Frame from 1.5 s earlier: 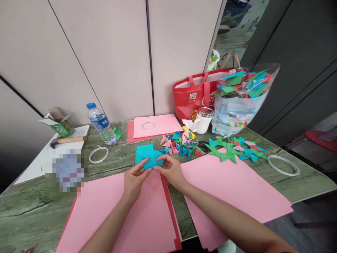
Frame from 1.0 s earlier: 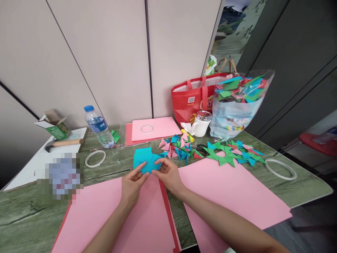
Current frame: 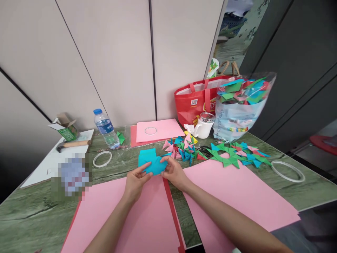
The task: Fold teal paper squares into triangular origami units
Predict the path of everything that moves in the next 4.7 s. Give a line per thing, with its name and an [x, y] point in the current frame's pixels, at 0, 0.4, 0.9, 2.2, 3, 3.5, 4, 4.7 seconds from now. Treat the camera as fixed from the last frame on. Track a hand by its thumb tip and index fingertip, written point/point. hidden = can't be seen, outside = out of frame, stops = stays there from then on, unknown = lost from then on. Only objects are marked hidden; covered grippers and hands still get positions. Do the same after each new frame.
teal folded origami paper: [156, 166] [156, 165] [157, 173] [154, 167] stops
right hand: [161, 174]/[161, 163] [164, 169]/[163, 157] [162, 170]/[158, 168] [160, 174]/[160, 170] [161, 173]/[162, 173] [159, 171]/[161, 168] [159, 174]/[160, 167] [159, 171]/[158, 166]

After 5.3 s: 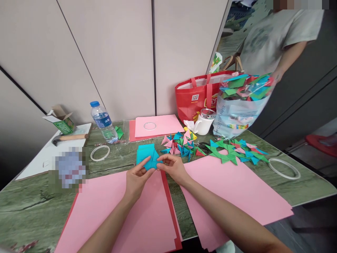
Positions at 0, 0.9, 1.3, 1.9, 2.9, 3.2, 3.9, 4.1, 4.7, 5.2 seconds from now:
left hand: [155, 168]/[149, 156] [155, 169]/[150, 156] [154, 169]/[149, 155] [153, 168]/[148, 155] [154, 170]/[150, 157] [154, 169]/[148, 155] [151, 168]/[147, 155] [151, 166]/[147, 155] [148, 164]/[148, 157] [151, 166]/[144, 152]
right hand: [158, 166]/[158, 161] [159, 166]/[159, 161] [160, 166]/[158, 159] [162, 164]/[159, 160] [160, 167]/[158, 162] [161, 166]/[157, 161] [180, 134]/[188, 113] [193, 97]/[211, 64] [160, 145]/[158, 143] [157, 163]/[156, 157]

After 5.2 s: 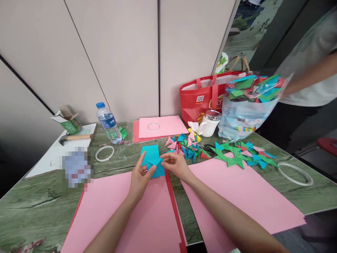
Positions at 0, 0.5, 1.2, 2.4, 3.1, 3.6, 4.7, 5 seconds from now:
teal folded origami paper: [156, 167] [157, 172] [158, 175] [159, 175] [160, 178] [161, 180] [153, 171] [157, 159]
left hand: [156, 168]/[148, 153] [156, 167]/[158, 172] [160, 171]/[160, 175] [159, 171]/[160, 174] [162, 174]/[161, 181] [163, 175]/[160, 183] [157, 168]/[157, 170] [141, 160]/[143, 159]
right hand: [161, 165]/[160, 159] [161, 164]/[158, 161] [159, 167]/[158, 162] [159, 166]/[158, 162] [158, 168]/[156, 164] [156, 171]/[154, 166] [157, 173]/[158, 168] [163, 160]/[163, 160]

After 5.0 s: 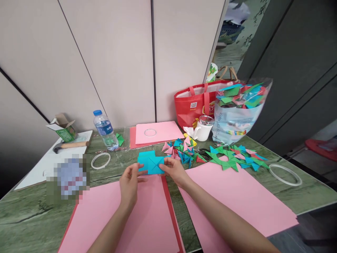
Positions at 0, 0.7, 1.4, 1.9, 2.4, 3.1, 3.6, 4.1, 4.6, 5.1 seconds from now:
left hand: [139, 166]/[140, 165] [153, 172]/[150, 169] [149, 170]/[149, 168] [152, 176]/[152, 172] [152, 175]/[152, 174] [152, 174]/[149, 168] [153, 173]/[146, 166] [153, 174]/[149, 175] [153, 173]/[149, 172] [151, 172]/[145, 164]
right hand: [160, 165]/[161, 166] [158, 167]/[157, 165] [159, 168]/[158, 167] [157, 175]/[157, 171] [156, 174]/[157, 172] [155, 174]/[157, 161] [155, 174]/[155, 169] [153, 180]/[154, 169] [155, 180]/[156, 168] [155, 176]/[155, 171]

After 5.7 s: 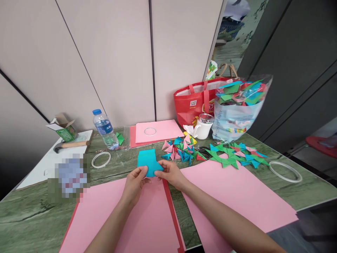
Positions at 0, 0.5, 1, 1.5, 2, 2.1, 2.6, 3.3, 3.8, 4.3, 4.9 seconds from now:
teal folded origami paper: [153, 168] [152, 168] [152, 168] [153, 168] [154, 171] [154, 172] [155, 175] [155, 175] [153, 170] stops
left hand: [148, 168]/[150, 170] [151, 170]/[148, 163] [152, 172]/[151, 165] [152, 173]/[153, 168] [154, 173]/[153, 170] [155, 174]/[153, 173] [155, 174]/[152, 175] [157, 176]/[155, 178] [153, 173]/[154, 175] stops
right hand: [154, 173]/[154, 168] [156, 171]/[159, 161] [156, 173]/[156, 164] [156, 172]/[156, 164] [155, 171]/[156, 168] [155, 173]/[155, 169] [156, 169]/[156, 170] [156, 168]/[157, 168] [154, 174]/[151, 168] [155, 172]/[154, 166] [158, 168]/[158, 169]

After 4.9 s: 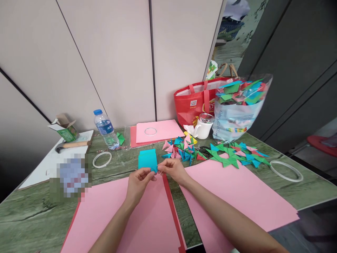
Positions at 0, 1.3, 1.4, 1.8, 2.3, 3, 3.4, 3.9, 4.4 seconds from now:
teal paper square: [147, 159] [147, 159] [147, 159] [148, 161] [148, 163] [147, 167] [151, 167] stops
left hand: [155, 173]/[155, 173] [152, 172]/[153, 177] [152, 172]/[153, 173] [144, 171]/[146, 161] [145, 169]/[146, 162] [137, 160]/[133, 153] [144, 164]/[152, 159] [151, 169]/[152, 165] [150, 169]/[149, 163]
right hand: [158, 167]/[159, 168] [157, 168]/[160, 173] [157, 169]/[161, 175] [162, 160]/[161, 162] [160, 170]/[154, 168] [156, 172]/[154, 169] [157, 167]/[158, 165] [157, 166]/[157, 162] [157, 167]/[155, 164]

